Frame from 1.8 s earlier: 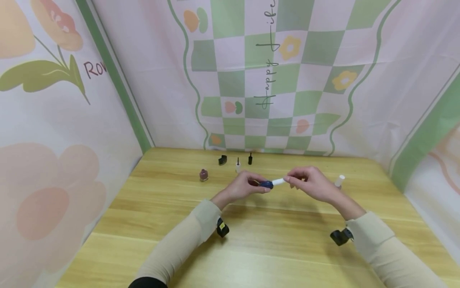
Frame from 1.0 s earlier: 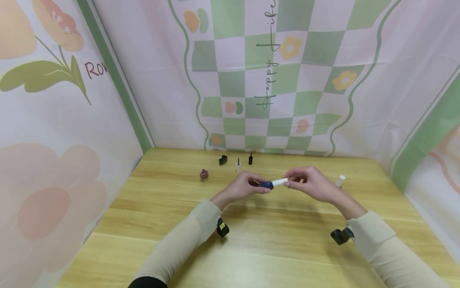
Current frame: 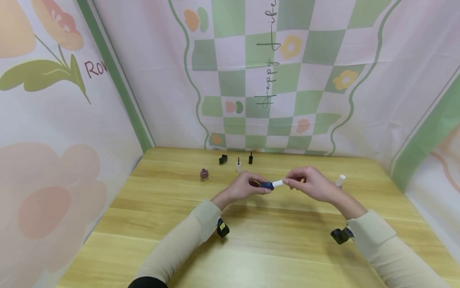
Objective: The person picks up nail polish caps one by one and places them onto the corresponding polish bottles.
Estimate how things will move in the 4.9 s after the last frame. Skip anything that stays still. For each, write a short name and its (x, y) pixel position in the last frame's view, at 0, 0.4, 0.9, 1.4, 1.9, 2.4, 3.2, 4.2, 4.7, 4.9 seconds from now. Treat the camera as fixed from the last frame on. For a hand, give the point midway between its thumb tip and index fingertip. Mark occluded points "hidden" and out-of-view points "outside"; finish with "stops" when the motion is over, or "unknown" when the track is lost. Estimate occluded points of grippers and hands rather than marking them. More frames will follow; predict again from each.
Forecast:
dark blue nail polish bottle: (267, 186) (267, 186) (268, 187) (267, 188) (267, 188) (268, 188) (274, 185) (281, 177) (284, 169) (287, 166)
white nail polish brush cap: (280, 183) (280, 183) (280, 185) (279, 186) (278, 186) (277, 184) (280, 177) (284, 168) (286, 161) (288, 158)
left hand: (280, 189) (281, 190) (282, 191) (280, 191) (280, 192) (281, 191) (286, 188) (292, 179) (295, 171) (298, 167)
right hand: (294, 182) (295, 184) (297, 185) (294, 186) (295, 186) (293, 184) (290, 176) (294, 167) (297, 159) (299, 155)

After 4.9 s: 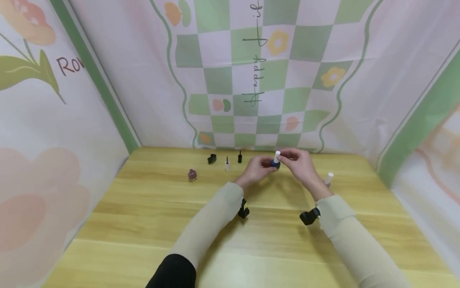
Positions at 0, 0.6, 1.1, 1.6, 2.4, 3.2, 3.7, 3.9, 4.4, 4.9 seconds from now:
left hand: (287, 165) (287, 159) (287, 162) (286, 161) (274, 169) (246, 181) (221, 186) (210, 186) (197, 180) (201, 175)
right hand: (288, 154) (290, 149) (289, 151) (291, 152) (293, 160) (279, 170) (266, 170) (260, 169) (247, 165) (239, 165)

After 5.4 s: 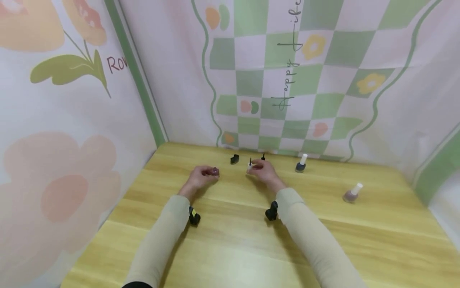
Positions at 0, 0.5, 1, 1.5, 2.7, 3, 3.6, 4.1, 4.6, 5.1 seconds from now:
plum nail polish bottle: (215, 172) (215, 172) (216, 175) (222, 177) (235, 179) (237, 180) (238, 181) stops
white nail polish brush cap: (249, 168) (250, 167) (250, 169) (253, 174) (266, 174) (266, 174) (264, 175) (263, 175) (262, 176) (259, 177)
left hand: (226, 175) (228, 174) (230, 177) (235, 180) (247, 183) (249, 183) (250, 184) stops
right hand: (259, 166) (258, 167) (258, 168) (261, 174) (275, 175) (275, 174) (274, 175) (273, 176) (272, 176) (268, 178)

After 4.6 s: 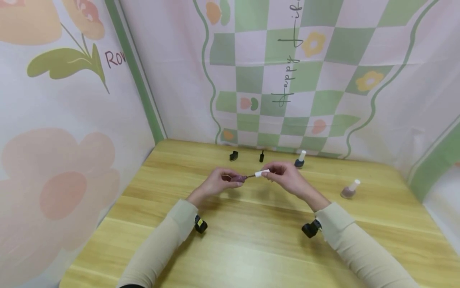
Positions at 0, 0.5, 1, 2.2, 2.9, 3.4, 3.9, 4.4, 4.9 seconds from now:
white nail polish brush cap: (262, 173) (259, 174) (256, 174) (252, 177) stops
right hand: (271, 173) (268, 174) (265, 174) (261, 176) (265, 180) stops

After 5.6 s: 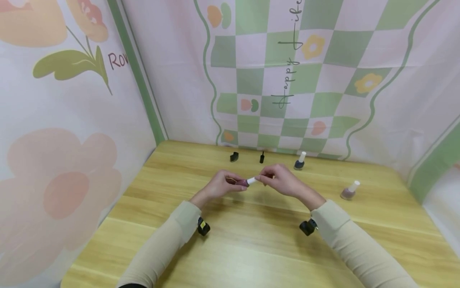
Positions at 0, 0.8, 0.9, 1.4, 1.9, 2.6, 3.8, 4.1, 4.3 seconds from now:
plum nail polish bottle: (243, 183) (244, 184) (246, 184) (249, 185) (241, 183) (219, 169) (202, 172) stops
white nail polish brush cap: (252, 181) (253, 180) (253, 179) (252, 175) (243, 175) (219, 161) (201, 164) stops
left hand: (257, 186) (257, 186) (258, 187) (260, 186) (253, 184) (230, 171) (212, 170) (208, 170) (207, 173)
right hand: (267, 180) (267, 181) (266, 179) (261, 176) (253, 174) (229, 161) (217, 162) (234, 164) (244, 166)

